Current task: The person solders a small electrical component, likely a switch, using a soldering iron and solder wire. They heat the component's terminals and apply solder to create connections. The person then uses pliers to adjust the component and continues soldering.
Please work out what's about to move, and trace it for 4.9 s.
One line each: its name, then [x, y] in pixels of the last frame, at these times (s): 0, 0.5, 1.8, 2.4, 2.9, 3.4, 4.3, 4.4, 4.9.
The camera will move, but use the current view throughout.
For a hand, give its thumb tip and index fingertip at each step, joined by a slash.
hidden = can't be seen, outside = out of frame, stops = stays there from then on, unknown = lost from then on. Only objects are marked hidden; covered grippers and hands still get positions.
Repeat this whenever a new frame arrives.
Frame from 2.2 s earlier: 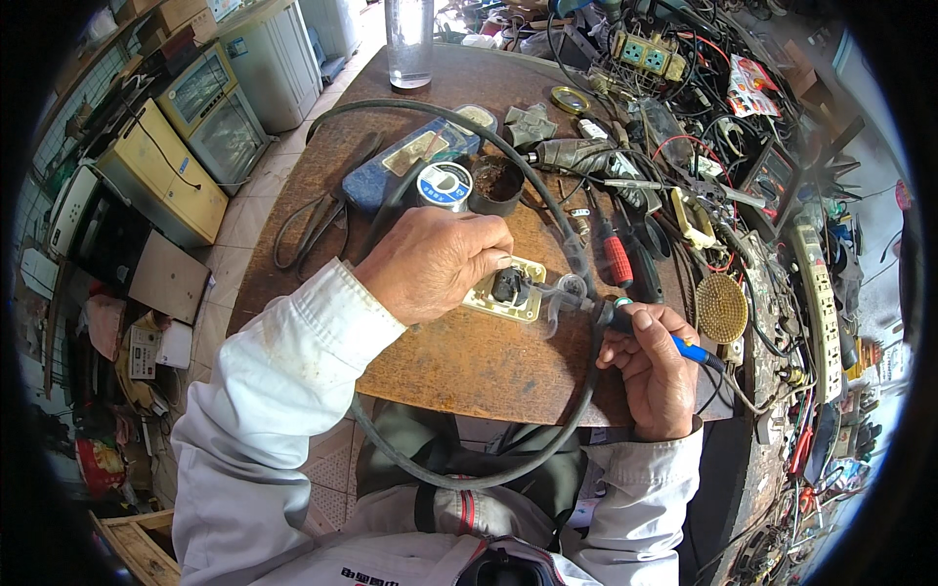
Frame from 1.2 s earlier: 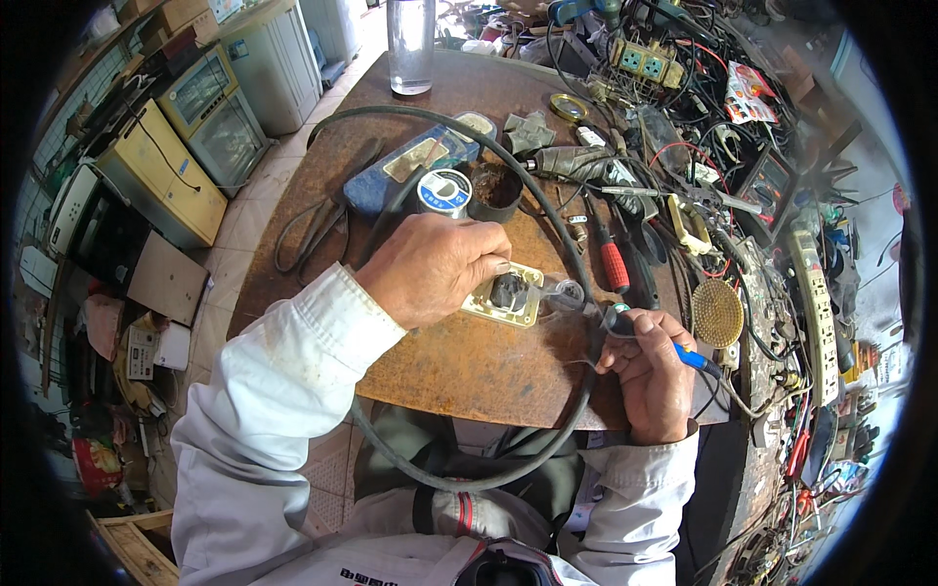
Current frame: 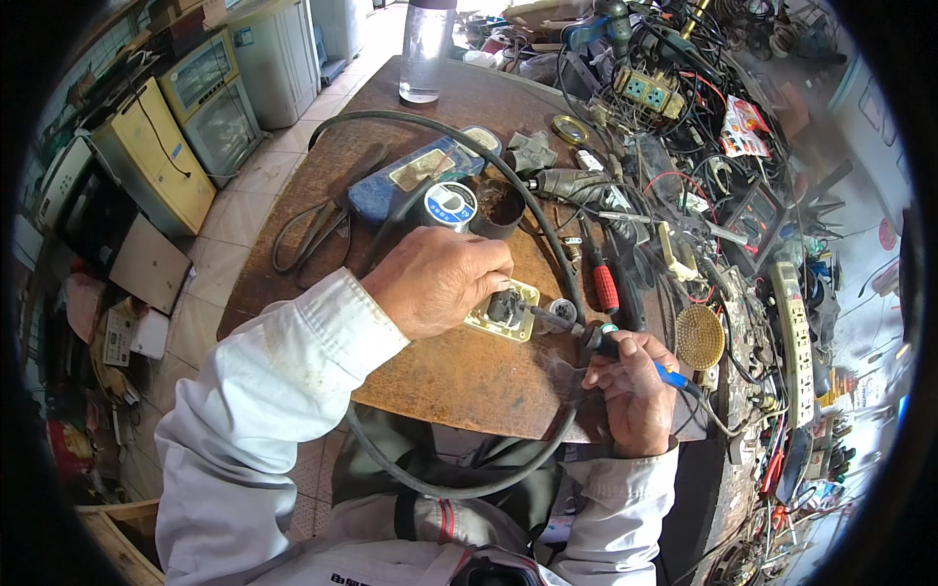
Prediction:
blue and black soldering iron: [611, 344] [610, 345] [615, 376] [568, 394] stops
right hand: [628, 343]/[616, 338] [630, 339]/[612, 340] [633, 388]/[623, 373] [557, 411]/[577, 387] stops

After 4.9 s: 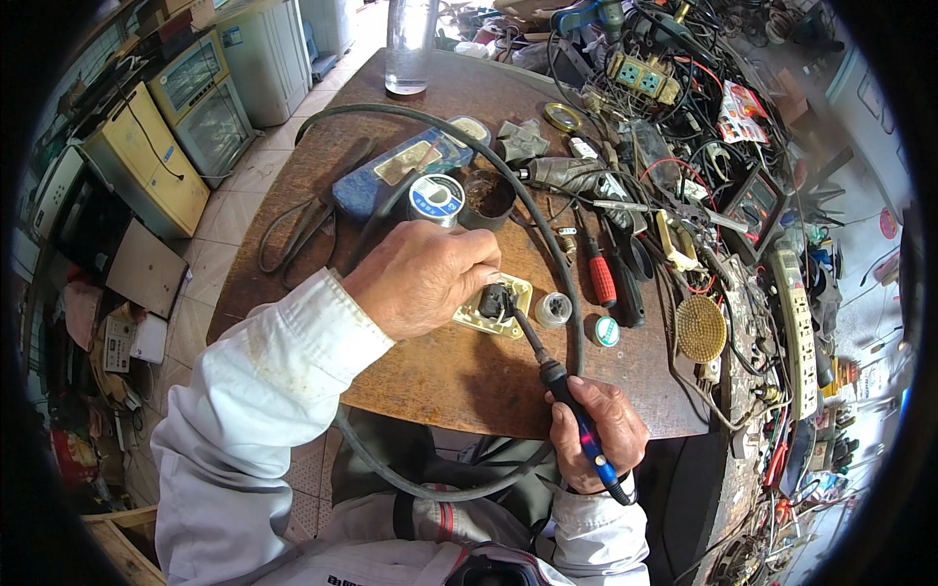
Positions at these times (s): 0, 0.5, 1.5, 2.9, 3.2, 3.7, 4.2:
blue and black soldering iron: [561, 390] [562, 390] [583, 382] [594, 369] [597, 364] stops
right hand: [548, 407]/[571, 382] [548, 407]/[571, 382] [581, 390]/[585, 371] [605, 375]/[594, 357] [611, 365]/[597, 351] [621, 357]/[600, 350] [619, 361]/[605, 350]

